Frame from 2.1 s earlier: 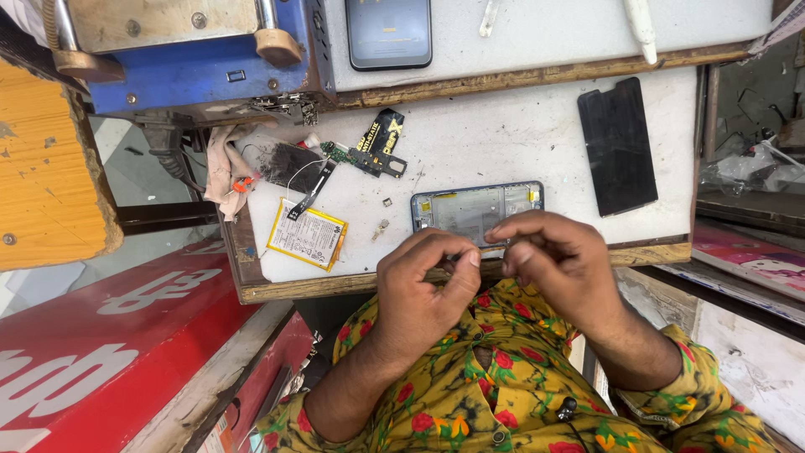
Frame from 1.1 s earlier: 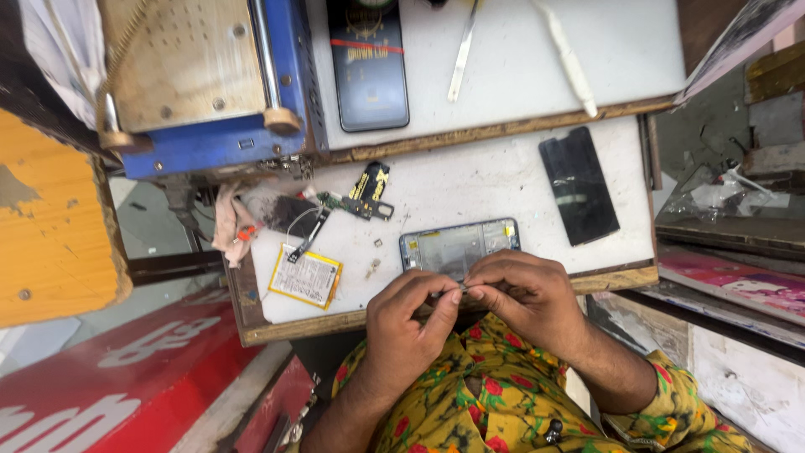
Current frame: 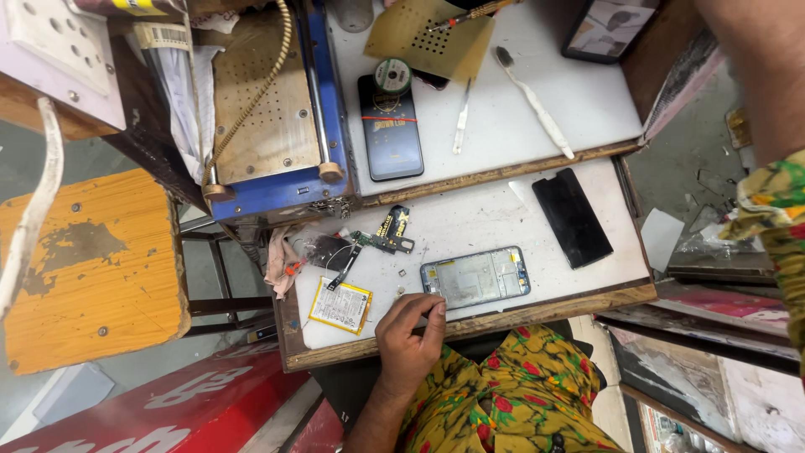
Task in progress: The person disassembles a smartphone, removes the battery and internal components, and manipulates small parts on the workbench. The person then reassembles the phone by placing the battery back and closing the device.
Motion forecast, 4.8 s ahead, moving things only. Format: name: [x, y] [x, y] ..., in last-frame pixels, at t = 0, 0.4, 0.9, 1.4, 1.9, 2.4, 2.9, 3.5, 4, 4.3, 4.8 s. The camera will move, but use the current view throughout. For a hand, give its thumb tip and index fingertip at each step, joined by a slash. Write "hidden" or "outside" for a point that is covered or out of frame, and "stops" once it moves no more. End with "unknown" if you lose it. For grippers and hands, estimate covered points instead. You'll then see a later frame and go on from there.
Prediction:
blue phone frame: [474, 278] [474, 278] [474, 278] [474, 278] [474, 278] [492, 275] [516, 262] [563, 261] [557, 278] [541, 297] [538, 301]
left hand: [440, 304]/[437, 297] [437, 301]/[437, 293] [328, 259]/[324, 260] [392, 282]/[385, 270] [405, 285]/[405, 272] [473, 313]/[476, 271] [468, 331]/[437, 310] [432, 329]/[424, 338] [464, 309]/[455, 304] [493, 283]/[491, 266] [481, 285]/[490, 260]
right hand: [723, 82]/[719, 101] [741, 141]/[711, 162] [643, 264]/[647, 261] [518, 295]/[522, 276] [534, 355]/[531, 335] [563, 291]/[553, 276] [542, 252]/[523, 233] [558, 237]/[506, 234] [551, 250]/[498, 250] [532, 268]/[492, 274] [511, 289]/[510, 320]

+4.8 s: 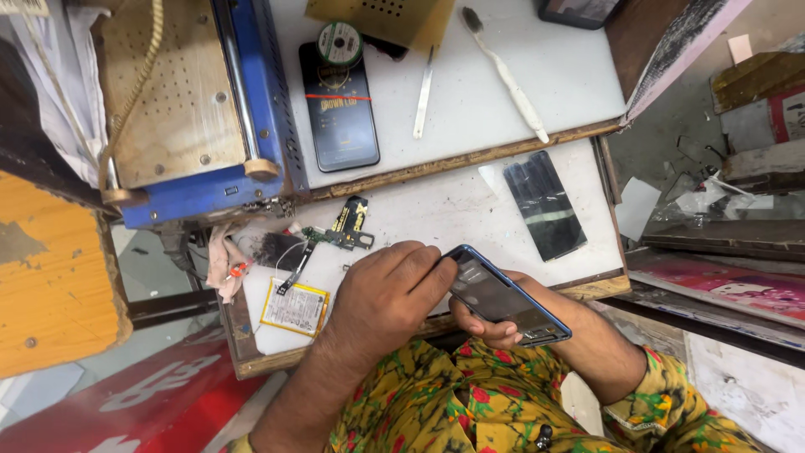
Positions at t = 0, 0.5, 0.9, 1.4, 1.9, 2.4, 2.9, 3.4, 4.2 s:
blue phone frame: [503, 297] [509, 292] [506, 289] [504, 284] [511, 298] [493, 305] [471, 303] [457, 316] [513, 285]
left hand: [436, 288]/[446, 261] [432, 277]/[434, 255] [426, 286]/[425, 265] [360, 259]/[358, 247] [289, 215]/[269, 206] [428, 279]/[423, 272] [427, 280]/[431, 270] [421, 273]/[425, 263] [446, 273]/[437, 251]
right hand: [475, 282]/[473, 315] [484, 270]/[469, 317] [482, 278]/[482, 321] [479, 282]/[447, 287] [479, 297]/[441, 279] [459, 291]/[440, 257] [463, 276]/[448, 243] [451, 289]/[435, 255] [491, 251]/[472, 304]

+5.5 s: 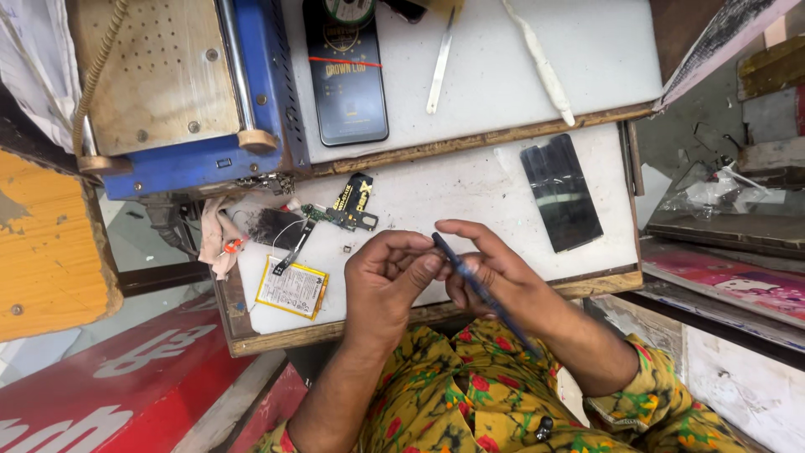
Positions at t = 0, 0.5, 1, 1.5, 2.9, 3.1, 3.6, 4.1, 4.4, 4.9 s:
blue phone frame: [485, 294] [503, 294] [497, 294] [499, 291] [469, 305] [458, 313] [455, 315] [481, 293] [463, 295] [463, 284]
left hand: [433, 260]/[427, 243] [448, 261]/[442, 253] [442, 265]/[438, 253] [442, 262]/[436, 255] [436, 270]/[432, 259] [426, 272]/[428, 264] [424, 283]/[429, 272] [436, 266]/[435, 256] [428, 263]/[425, 256] [431, 261]/[427, 254]
right hand: [467, 269]/[443, 228] [495, 265]/[438, 252] [477, 274]/[445, 237] [482, 269]/[452, 235] [469, 276]/[450, 240] [463, 278]/[443, 244] [463, 285]/[442, 249] [531, 294]/[442, 243] [473, 323]/[436, 242] [464, 329]/[438, 235]

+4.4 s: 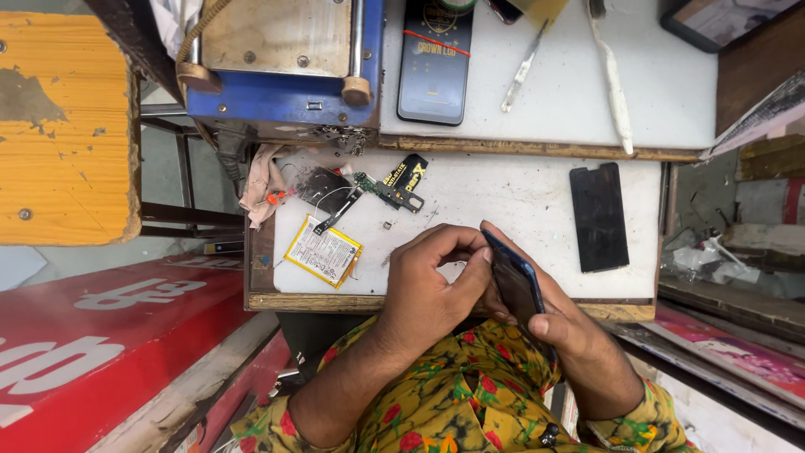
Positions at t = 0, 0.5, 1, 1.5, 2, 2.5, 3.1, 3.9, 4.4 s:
blue phone frame: [516, 289] [508, 281] [499, 287] [523, 293] [522, 298] [517, 286] [502, 290] [524, 307] [526, 308]
left hand: [486, 252]/[483, 244] [485, 252]/[481, 244] [475, 259]/[481, 254] [491, 257]/[491, 248] [494, 260]/[491, 246] [489, 263]/[489, 252] [474, 257]/[479, 249] [483, 261]/[485, 239] [491, 272]/[490, 256]
right hand: [536, 316]/[486, 236] [507, 324]/[486, 230] [478, 329]/[505, 227] [539, 322]/[497, 234] [542, 323]/[482, 273] [513, 332]/[501, 231] [480, 330]/[505, 227] [561, 301]/[500, 238] [558, 296]/[502, 237]

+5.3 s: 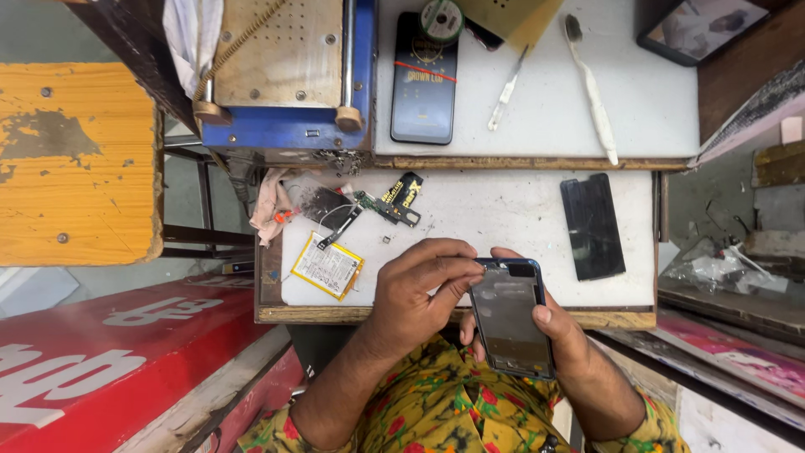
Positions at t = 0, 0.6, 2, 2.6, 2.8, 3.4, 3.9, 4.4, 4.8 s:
blue phone frame: [512, 317] [512, 312] [504, 308] [499, 316] [496, 305] [497, 263] [508, 260] stops
left hand: [479, 278]/[477, 266] [479, 271]/[474, 258] [473, 273]/[468, 261] [464, 291]/[469, 271] [460, 272]/[459, 259] [467, 267]/[474, 245] [332, 246]/[326, 228] [320, 226]/[314, 213] [356, 178]/[339, 174]
right hand: [539, 308]/[492, 254] [535, 307]/[495, 253] [529, 316]/[483, 262] [483, 361]/[495, 266] [477, 351]/[497, 257] [488, 257]/[497, 236] [475, 251]/[471, 235] [466, 261]/[455, 244] [469, 264]/[455, 240]

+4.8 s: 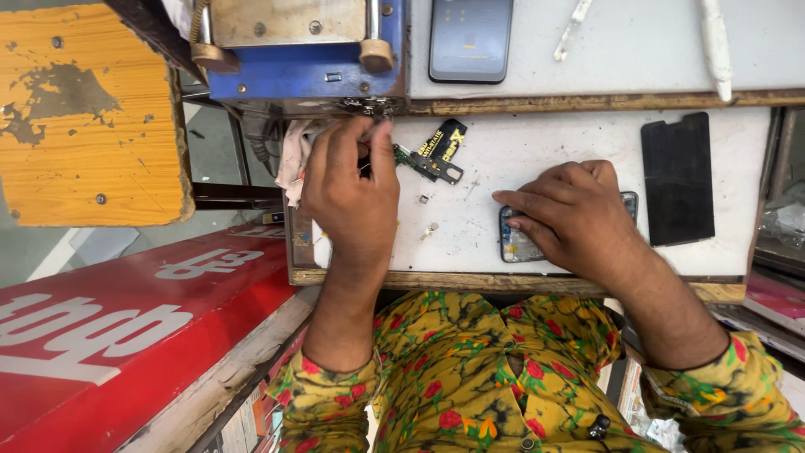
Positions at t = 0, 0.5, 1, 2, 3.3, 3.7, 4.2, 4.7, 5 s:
blue phone frame: [566, 228] [571, 226] [572, 223] [573, 224] [572, 224] [571, 223] [577, 235] [533, 202] [544, 187]
left hand: [386, 124]/[366, 119] [349, 164]/[330, 146] [495, 225]/[498, 200] [496, 213]/[502, 199] [500, 225]/[514, 209] [497, 214]/[509, 211] [469, 240]/[472, 229] [508, 253]/[509, 241] [525, 201]/[526, 182]
right hand: [515, 224]/[501, 197] [522, 268]/[524, 222] [520, 269]/[520, 225] [519, 273]/[523, 232] [519, 273]/[521, 231] [519, 272]/[522, 231] [529, 266]/[524, 214] [576, 182]/[583, 161] [582, 180]/[580, 169]

